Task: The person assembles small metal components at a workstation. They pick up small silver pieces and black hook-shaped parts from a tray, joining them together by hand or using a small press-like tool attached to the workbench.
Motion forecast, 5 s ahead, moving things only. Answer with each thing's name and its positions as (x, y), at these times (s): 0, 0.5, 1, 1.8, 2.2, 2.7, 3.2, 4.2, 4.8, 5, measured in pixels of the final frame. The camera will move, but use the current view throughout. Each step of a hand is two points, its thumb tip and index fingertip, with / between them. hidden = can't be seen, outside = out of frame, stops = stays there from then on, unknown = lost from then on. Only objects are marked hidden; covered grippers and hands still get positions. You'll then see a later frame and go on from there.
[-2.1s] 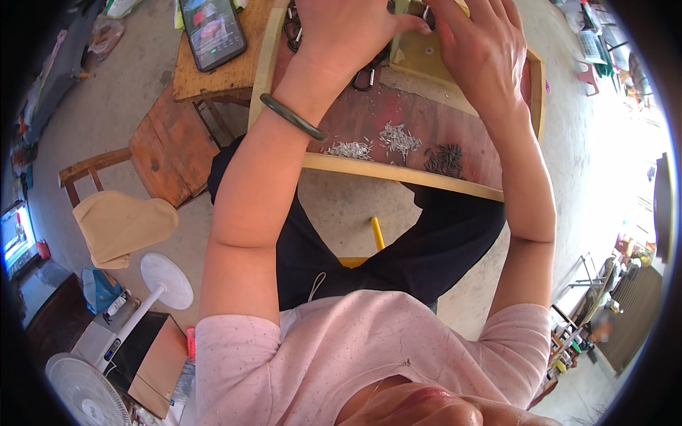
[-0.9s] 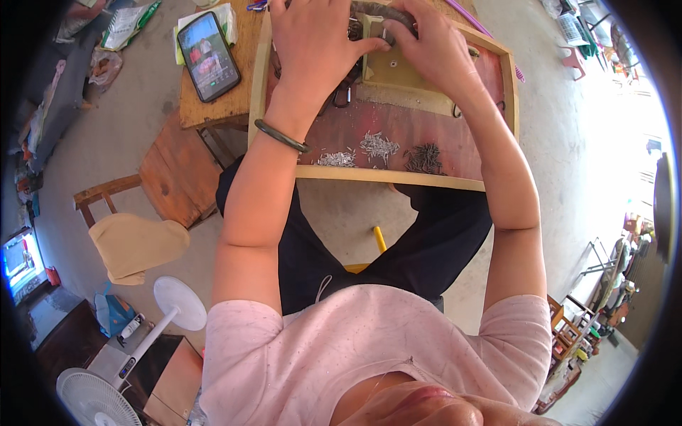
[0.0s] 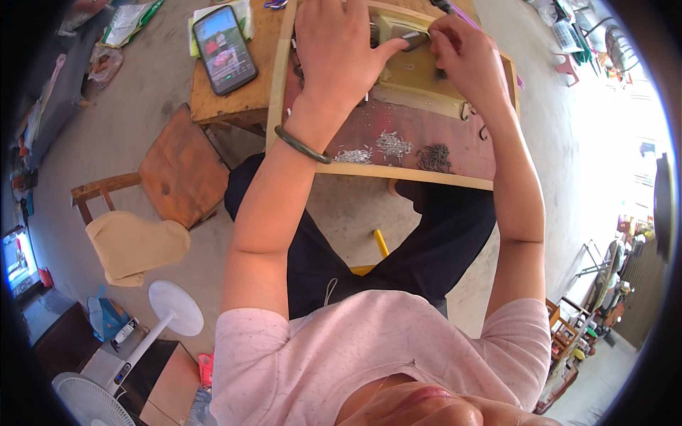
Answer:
black carabiner with silver gate: (415, 40) (394, 113) hidden hidden hidden hidden hidden hidden hidden hidden
small silver gate tube: hidden (320, 142) (320, 142) (320, 142) (319, 145) (368, 124) (419, 106) (416, 102) (429, 111) (432, 108)
dark metal press lever: (443, 43) (454, 54) stops
left hand: (393, 40)/outside (263, 2)/outside (194, 23)/(177, 23) (142, 45)/(145, 42) (196, 22)/(201, 22) (340, 43)/(329, 41) (403, 111)/(405, 100) (411, 104)/(412, 96) (424, 117)/(424, 108) (427, 115)/(428, 110)
right hand: (432, 34)/(431, 23) (414, 100)/(413, 90) (388, 80)/(386, 73) (275, 44)/(255, 22) (337, 140)/(331, 134) (351, 140)/(343, 135) (428, 106)/(422, 96) (439, 149)/(438, 146) (438, 106)/(433, 101) (439, 103)/(432, 98)

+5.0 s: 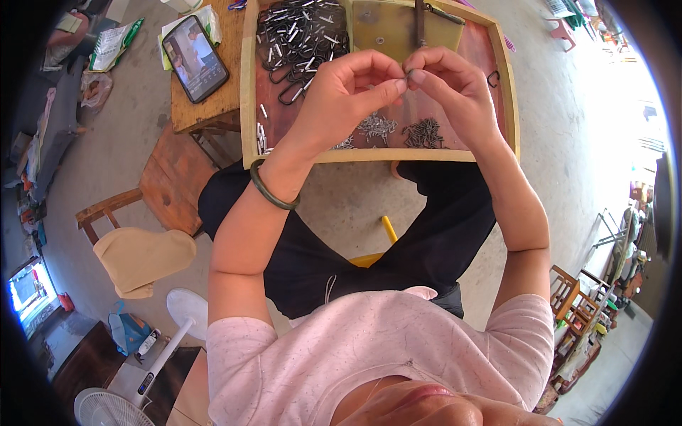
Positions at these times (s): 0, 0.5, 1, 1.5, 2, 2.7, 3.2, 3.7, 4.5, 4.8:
small silver gate tube: (406, 79) (405, 73) (382, 66) (381, 67) (382, 66) (380, 98) (379, 100) (377, 99) (382, 89) (386, 85)
left hand: (402, 87)/(403, 82) (402, 77)/(402, 73) (379, 68)/(380, 67) (377, 66)/(378, 65) (379, 72)/(378, 68) (381, 106)/(381, 95) (380, 107)/(382, 97) (378, 104)/(381, 95) (384, 93)/(381, 85) (381, 80)/(380, 77)
right hand: (414, 72)/(406, 68) (414, 71)/(408, 67) (410, 114)/(406, 108) (415, 138)/(412, 130) (397, 132)/(398, 124) (407, 102)/(399, 109) (402, 104)/(399, 113) (401, 103)/(396, 112) (401, 86)/(399, 95) (396, 72)/(390, 81)

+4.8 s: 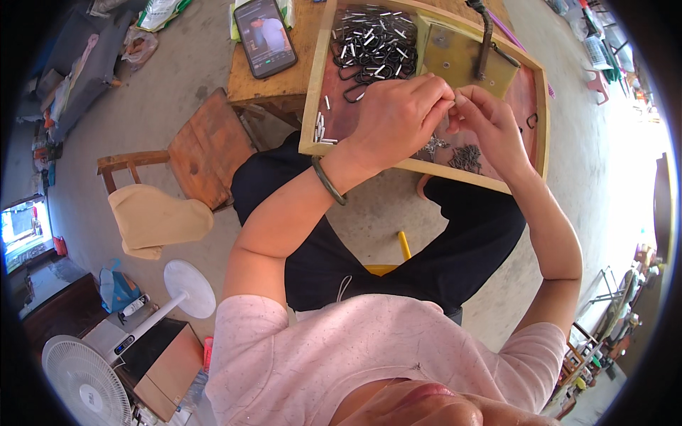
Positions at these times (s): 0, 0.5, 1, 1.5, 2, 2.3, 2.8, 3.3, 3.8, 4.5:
black carabiner hook: (506, 110) (506, 110) (506, 110) (506, 110) (506, 110) (506, 110) (506, 110) (506, 110) (512, 102) (461, 33)
small silver gate tube: (447, 107) (454, 102) (455, 100) (456, 98) (451, 71) (447, 56) (441, 32) stops
left hand: (443, 101)/(444, 99) (443, 103)/(445, 96) (441, 108)/(442, 102) (451, 99)/(450, 97) (461, 94)/(460, 90) (435, 47)/(425, 36) (395, 19)/(393, 19) (403, 20)/(403, 21) (456, 54)/(452, 50) (442, 38)/(435, 34)
right hand: (455, 98)/(447, 104) (460, 103)/(457, 102) (460, 108)/(461, 108) (466, 97)/(466, 88) (470, 86)/(466, 78) (471, 34)/(467, 32) (456, 25)/(451, 30) (515, 85)/(515, 87) (517, 107)/(518, 105) (458, 53)/(465, 16)

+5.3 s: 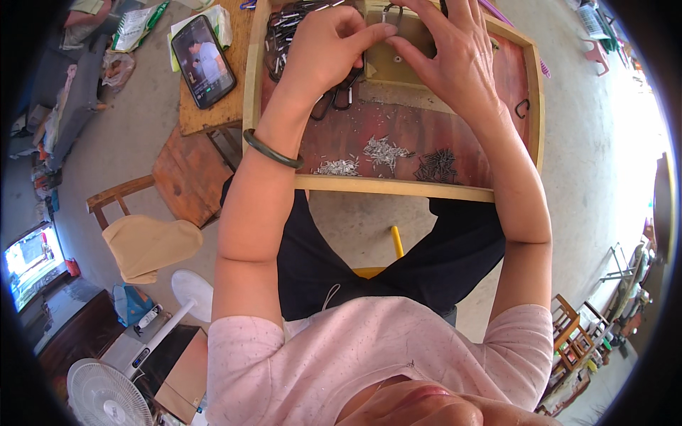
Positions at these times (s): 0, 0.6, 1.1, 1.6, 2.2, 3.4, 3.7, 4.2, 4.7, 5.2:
black carabiner hook: (393, 14) (395, 16) (390, 31) (389, 29) (385, 26) (377, 25) (381, 23) (380, 25) (375, 27) (388, 25)
dark metal press lever: hidden hidden hidden hidden (420, 27) outside hidden hidden hidden outside
left hand: (390, 29)/(361, 45) (383, 37)/(350, 58) (380, 30)/outside (381, 32)/outside (382, 26)/outside (382, 27)/outside (380, 29)/outside (379, 28)/outside (378, 28)/outside (383, 28)/outside
right hand: (403, 36)/outside (405, 18)/outside (400, 19)/outside (403, 19)/outside (358, 158)/(351, 149) (404, 4)/outside (411, 13)/(404, 2) (403, 8)/outside (411, 19)/(393, 7) (403, 10)/outside

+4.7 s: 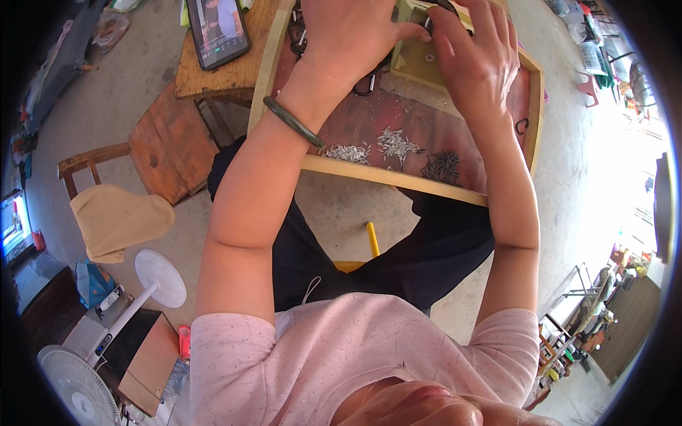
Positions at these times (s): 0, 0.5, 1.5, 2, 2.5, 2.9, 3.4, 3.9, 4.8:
small silver gate tube: (426, 21) (430, 23) (429, 20) (442, 24) hidden hidden hidden hidden hidden
small silver gate tube: hidden hidden (281, 96) (281, 96) (281, 96) (335, 96) (404, 102) (418, 80) (425, 87)
left hand: (418, 25)/outside (421, 26)/outside (414, 24)/outside (410, 22)/outside outside outside (389, 107)/(392, 92) (415, 87)/(422, 78) (417, 93)/(418, 83)
right hand: (452, 25)/(443, 10) (443, 15)/(444, 1) (446, 13)/(444, 3) (447, 28)/(450, 20) (330, 72)/(328, 60) (301, 103)/(290, 93) (418, 113)/(413, 97) (439, 156)/(435, 147) (433, 153)/(433, 146)

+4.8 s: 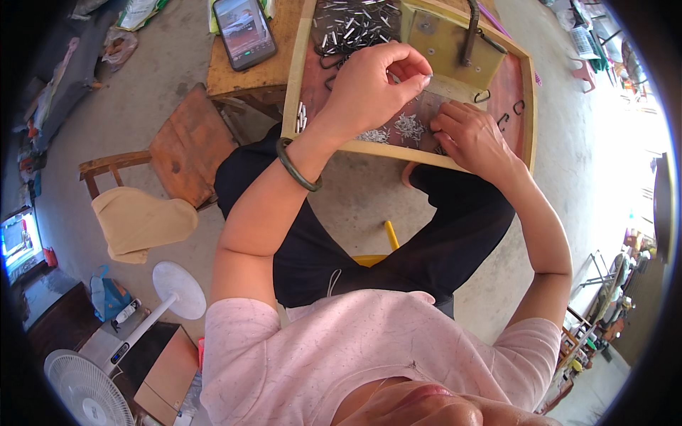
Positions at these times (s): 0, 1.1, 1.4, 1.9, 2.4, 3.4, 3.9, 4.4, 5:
small silver gate tube: (428, 78) (441, 84) (442, 82) (440, 79) (417, 71) (413, 80) (411, 84) (413, 80) (414, 68)
left hand: (423, 81)/(423, 73) (434, 89)/(434, 82) (436, 86)/(436, 79) (435, 83)/(436, 79) (414, 69)/(414, 69) (396, 52)/(396, 51) (411, 84)/(412, 81) (413, 84)/(413, 81) (413, 73)/(410, 67)
right hand: (442, 136)/(441, 129) (453, 84)/(449, 75) (451, 81)/(447, 73) (444, 81)/(440, 73) (434, 89)/(430, 76) (400, 135)/(397, 130) (432, 82)/(427, 73) (433, 78)/(427, 70) (430, 73)/(427, 60)

